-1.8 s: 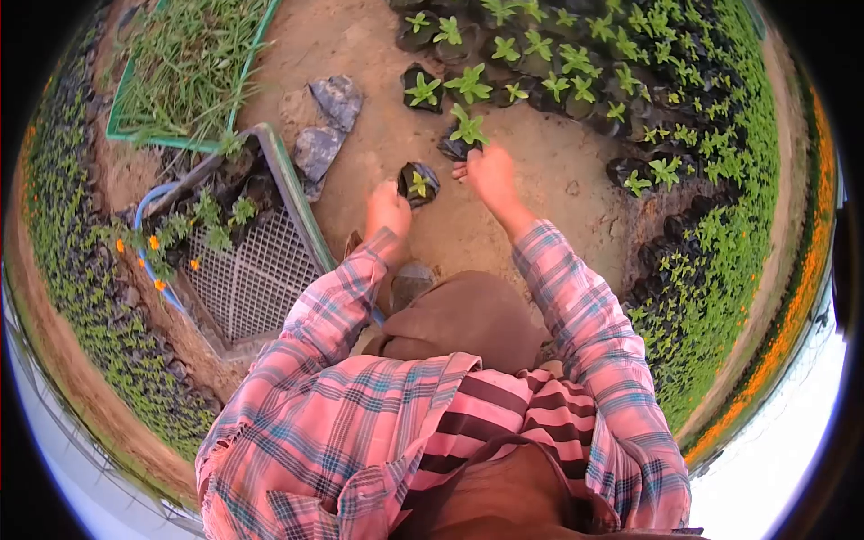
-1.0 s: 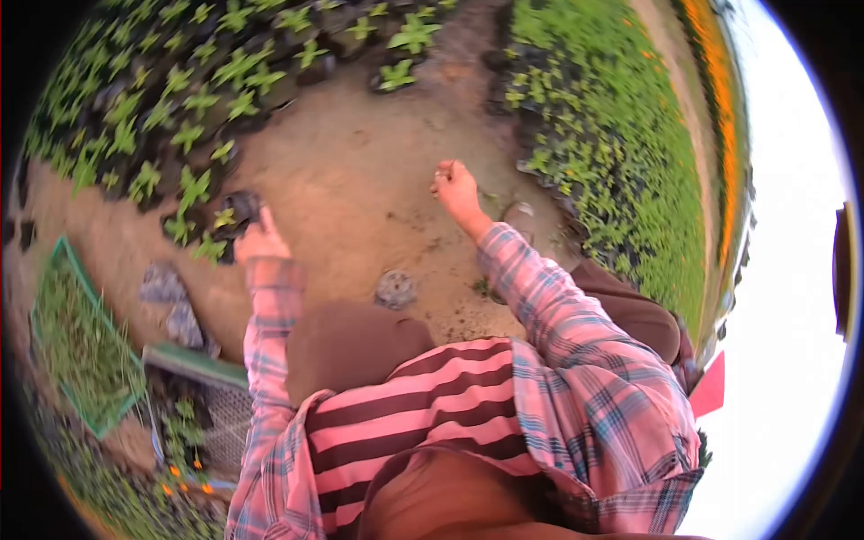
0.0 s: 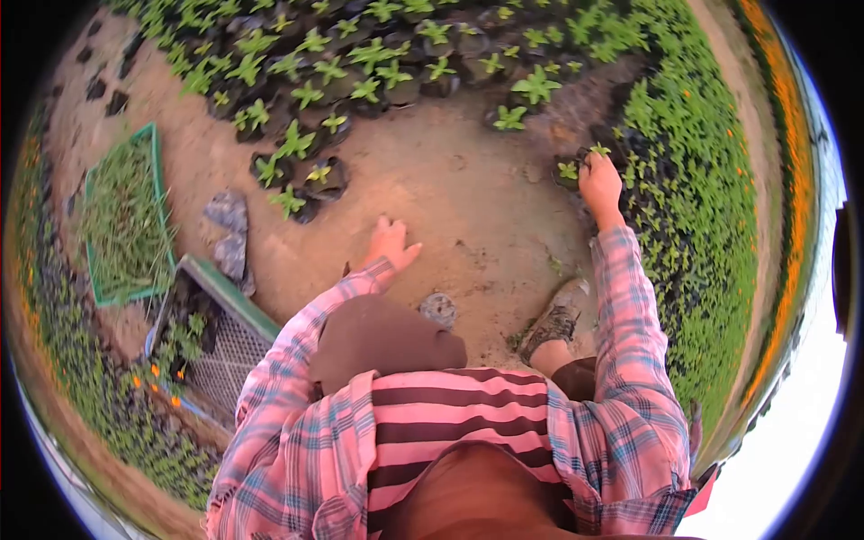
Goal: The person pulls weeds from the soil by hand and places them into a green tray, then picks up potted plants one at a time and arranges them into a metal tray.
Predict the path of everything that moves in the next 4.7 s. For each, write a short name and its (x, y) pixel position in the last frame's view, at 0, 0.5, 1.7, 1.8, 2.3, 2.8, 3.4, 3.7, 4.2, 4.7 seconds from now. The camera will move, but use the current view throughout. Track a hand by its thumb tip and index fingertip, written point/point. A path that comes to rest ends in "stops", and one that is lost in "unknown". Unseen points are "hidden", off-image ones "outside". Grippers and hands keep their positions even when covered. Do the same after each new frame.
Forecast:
small seedling in black bag: (570, 171) (385, 132) (396, 137) stops
pair of seedlings in black bags: hidden hidden (537, 165) (487, 156) (453, 117) stops
large leafy seedling in black bag: hidden hidden hidden hidden hidden (646, 112) (646, 107) (640, 94) (641, 88) (625, 77)
left hand: (417, 247)/(402, 232) (406, 231)/(389, 211) (404, 242)/(392, 210) (404, 242)/(391, 210) (405, 242)/(392, 211) (405, 241)/(393, 211) (405, 241)/(391, 211) (403, 242)/(389, 210) (405, 245)/(388, 210) (405, 238)/(394, 210)
right hand: (586, 165)/(587, 161) (408, 146)/(412, 144) (546, 175)/(548, 171) (510, 167)/(510, 161) (483, 161)/(481, 144) (522, 158)/(522, 149) (623, 127)/(624, 121) (625, 104)/(630, 106) (622, 97)/(623, 100) (609, 93)/(618, 92)

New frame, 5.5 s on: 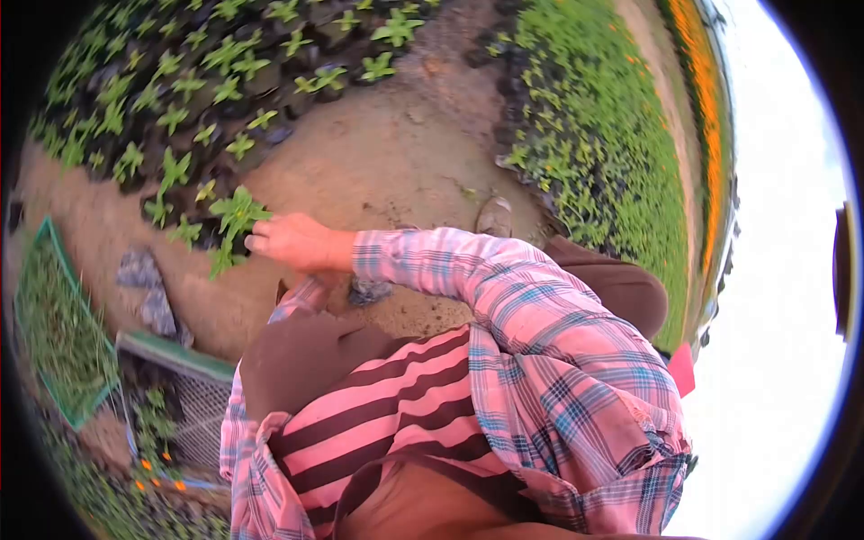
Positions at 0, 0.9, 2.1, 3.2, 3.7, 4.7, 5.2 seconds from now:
green seedling in black bag: hidden (511, 134) (302, 166) stops
flowering marigold in black bag: hidden hidden hidden (199, 423) (167, 428) hidden hidden
left hand: (349, 256)/(342, 243) (346, 243)/(333, 236) (339, 231)/(329, 228) (196, 451)/(177, 421) (162, 446)/(168, 435) (263, 366)/(262, 361) (149, 509)/(149, 470)
right hand: (275, 246)/(271, 239) (503, 145)/(504, 144) (519, 152)/(526, 154) (198, 355)/(172, 376) (210, 267)/(197, 263) (493, 79)/(493, 69) (493, 60)/(495, 60)

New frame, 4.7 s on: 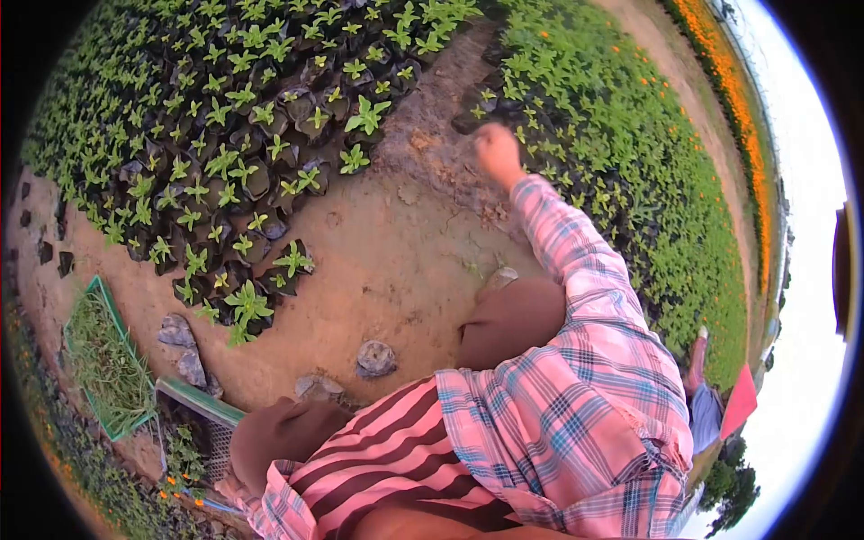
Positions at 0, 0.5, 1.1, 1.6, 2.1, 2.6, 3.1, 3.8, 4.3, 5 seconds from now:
pair of small seedlings in black bags: (477, 111) (476, 113) (333, 212) stops
pair of seedlings in black bags: hidden hidden hidden hidden (506, 77) (407, 150) (363, 157) (375, 165) stops
leafy seedling in black bag: hidden hidden hidden hidden hidden hidden hidden (526, 60) (515, 65) (419, 135)
left hand: (263, 425)/(267, 420) (156, 504)/(163, 479) (324, 431)/(308, 418) (337, 404)/(318, 389) (350, 410)/(328, 393) (356, 404)/(329, 390) (356, 399)/(327, 386) (352, 403)/(328, 388) (354, 397)/(331, 380) (344, 377)/(323, 362)
right hand: (478, 144)/(478, 133) (481, 121)/(484, 121) (350, 219)/(356, 217) (496, 102)/(498, 87) (487, 86)/(490, 87) (426, 158)/(428, 153) (379, 172)/(379, 169) (462, 98)/(466, 94) (506, 81)/(507, 80) (461, 107)/(460, 102)

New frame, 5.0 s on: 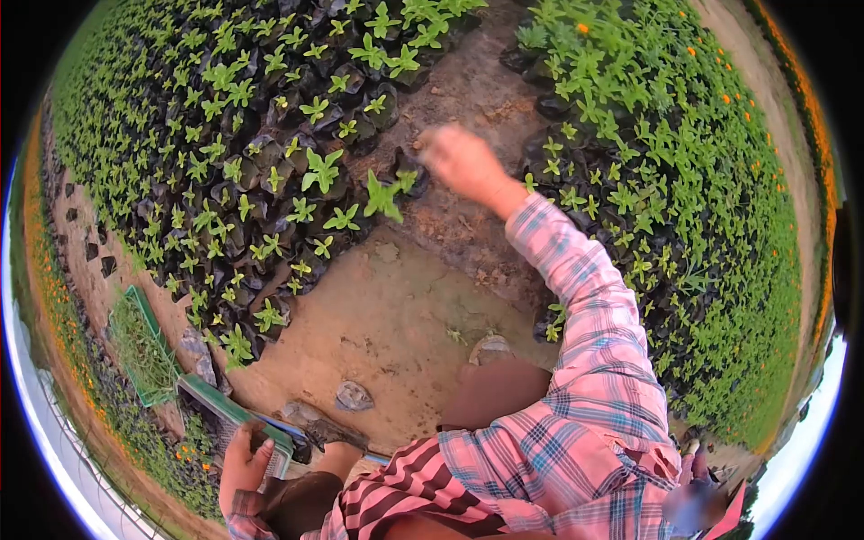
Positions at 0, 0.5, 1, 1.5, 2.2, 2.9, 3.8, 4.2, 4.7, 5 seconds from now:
marigold plant with orange flower: (575, 42) (575, 42) (575, 42) (575, 42) (579, 45) (571, 61) (442, 178) (442, 178) (421, 200) (430, 199)
large leafy seedling in black bag: hidden hidden hidden hidden hidden hidden (468, 140) (463, 162) (469, 141) (469, 141)
bluish-green feathery plant: hidden hidden hidden (530, 41) (530, 41) (493, 67) (529, 42) stops
left hand: (272, 445)/(261, 429) (273, 447)/(263, 430) (272, 437)/(262, 421) (269, 431)/(260, 417) (292, 415)/(286, 407) (431, 260)/(416, 238) (432, 256)/(417, 237) (431, 254)/(416, 239) (441, 200)/(432, 184) (441, 199)/(440, 184)
right hand: (438, 155)/(438, 147) (540, 82)/(543, 80) (451, 123)/(444, 118) (421, 169)/(429, 160) (555, 71)/(562, 65) (548, 92)/(556, 92) (491, 67)/(490, 54) (460, 137)/(452, 128) (434, 191)/(429, 186) (438, 200)/(431, 188)

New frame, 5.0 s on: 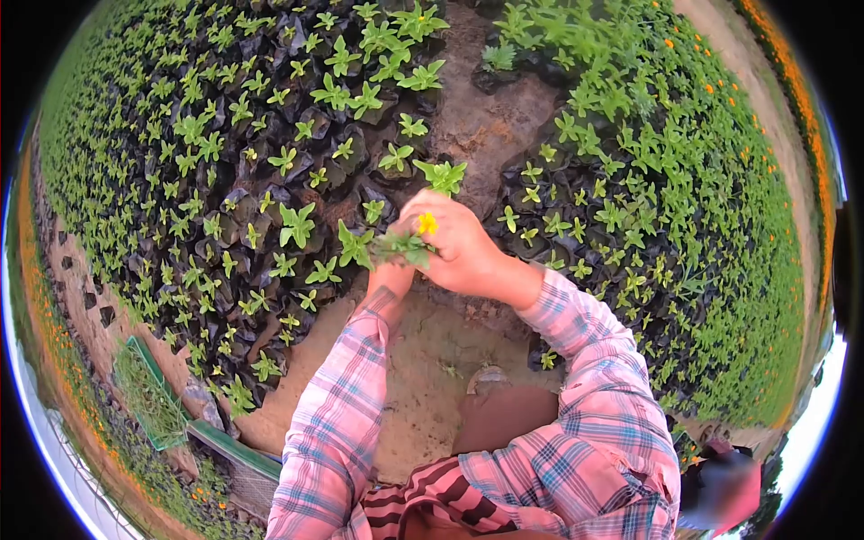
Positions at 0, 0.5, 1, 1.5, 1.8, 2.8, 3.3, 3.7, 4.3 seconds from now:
marigold plant with orange flower: (409, 243) (431, 364) stops
bluish-green feathery plant: (498, 59) (498, 59) (498, 59) (498, 59) (498, 59) (498, 59) (487, 97) (485, 172) (489, 166)
left hand: (420, 240)/(418, 225) (408, 302)/(381, 273) (408, 313)/(379, 279) stops
right hand: (410, 256)/(401, 244) (524, 60)/(525, 59) (550, 40)/(548, 47) (517, 62)/(521, 52) (516, 53)/(522, 46) (509, 33)/(512, 33) (515, 90)/(507, 83) (522, 83)/(524, 73) (513, 67)/(504, 56)

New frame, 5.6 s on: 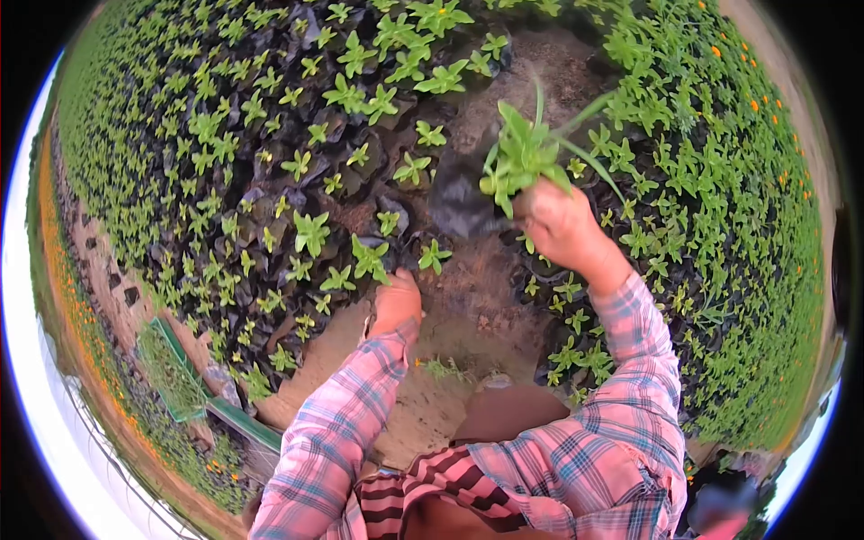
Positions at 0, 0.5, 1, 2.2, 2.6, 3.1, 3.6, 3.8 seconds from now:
tall leafy seedling in black bag: (497, 175) (457, 312) (432, 351) (474, 299) (510, 68) (500, 114) stops
long-bladed grass weed: (574, 138) (494, 302) (435, 349) (257, 329) (361, 334) (416, 295) stops
left hand: (419, 314)/(396, 281) (383, 315)/(387, 296) (405, 373)/(412, 348) (309, 318)/(310, 314) (383, 350)/(379, 346) (416, 336)/(394, 312) (416, 344)/(393, 310) (416, 344)/(393, 309)
right hand: (532, 214)/(516, 208) (481, 355)/(473, 354) (457, 395)/(452, 397) (502, 351)/(498, 350) (530, 128)/(529, 122) (603, 75)/(603, 70) (609, 65)/(612, 67) (615, 67)/(614, 67)

